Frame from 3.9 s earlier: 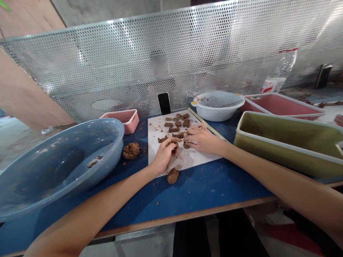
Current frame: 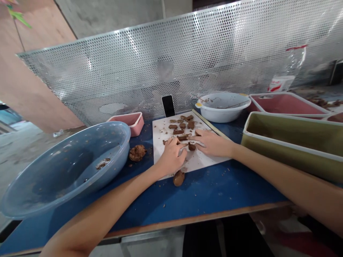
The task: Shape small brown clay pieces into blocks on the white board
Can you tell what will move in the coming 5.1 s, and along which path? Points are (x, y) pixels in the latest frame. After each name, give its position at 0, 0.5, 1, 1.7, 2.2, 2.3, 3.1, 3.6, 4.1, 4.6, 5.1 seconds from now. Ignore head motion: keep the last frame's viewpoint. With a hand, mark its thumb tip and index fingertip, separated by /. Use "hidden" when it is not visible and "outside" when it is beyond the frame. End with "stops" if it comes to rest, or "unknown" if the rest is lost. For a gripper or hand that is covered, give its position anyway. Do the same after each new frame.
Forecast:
right hand: (195, 143)/(188, 141) (195, 145)/(190, 147) (197, 142)/(191, 142) (190, 149)/(191, 146) (190, 149)/(192, 145) (191, 150)/(192, 146) (192, 148)/(193, 148) (197, 150)/(192, 152) (197, 151)/(189, 151) (198, 148)/(193, 149) (197, 148)/(196, 151)

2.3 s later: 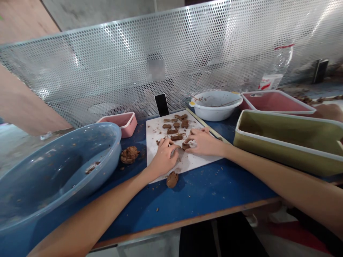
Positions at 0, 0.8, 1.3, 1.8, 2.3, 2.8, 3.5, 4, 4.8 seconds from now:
right hand: (185, 150)/(186, 146) (186, 148)/(187, 147) (190, 150)/(186, 152) (191, 151)/(183, 151) (192, 148)/(187, 149) (191, 148)/(190, 151) (191, 147)/(189, 150) (191, 146)/(192, 149) (191, 150)/(185, 151)

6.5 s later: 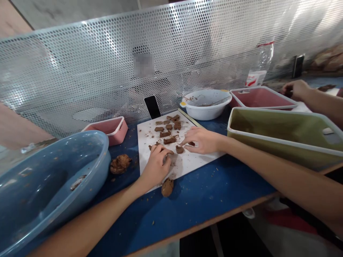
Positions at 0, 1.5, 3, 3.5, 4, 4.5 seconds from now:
left hand: (167, 157)/(173, 156) (169, 157)/(175, 153) (176, 156)/(182, 147) (168, 152)/(172, 147) (169, 157)/(173, 159) (168, 155)/(170, 164)
right hand: (185, 149)/(182, 150) (177, 146)/(179, 148) (181, 137)/(181, 137) (183, 130)/(186, 132) (185, 123)/(196, 132) (184, 132)/(184, 133)

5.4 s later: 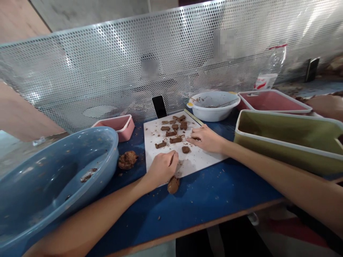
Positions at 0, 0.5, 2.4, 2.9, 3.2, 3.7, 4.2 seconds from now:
left hand: (176, 154)/(175, 164) (176, 155)/(176, 164) (178, 156)/(180, 156) (178, 156)/(180, 156) (178, 156)/(179, 157) (177, 157)/(177, 161) (178, 157)/(178, 161)
right hand: (186, 140)/(194, 145) (185, 143)/(190, 146) (245, 114)/(247, 119) unknown

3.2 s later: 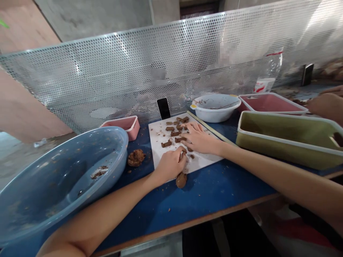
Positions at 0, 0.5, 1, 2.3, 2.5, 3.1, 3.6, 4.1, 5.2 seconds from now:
right hand: (182, 141)/(181, 138) (182, 141)/(182, 145) (182, 142)/(181, 145) (180, 143)/(182, 147) (181, 143)/(181, 145) (181, 146)/(179, 142) (182, 146)/(178, 141) (182, 146)/(179, 142) (191, 132)/(188, 137)

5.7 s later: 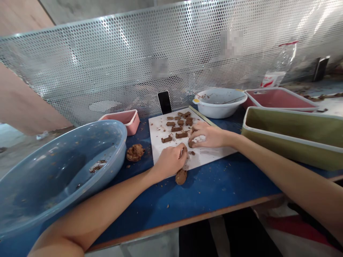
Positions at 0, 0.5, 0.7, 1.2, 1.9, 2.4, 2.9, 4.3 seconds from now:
right hand: (190, 146)/(189, 144) (191, 151)/(193, 150) (192, 138)/(190, 136) (191, 132)/(191, 136) (194, 134)/(192, 138) (192, 135)/(191, 136) (195, 142)/(193, 143) (189, 148)/(189, 143)

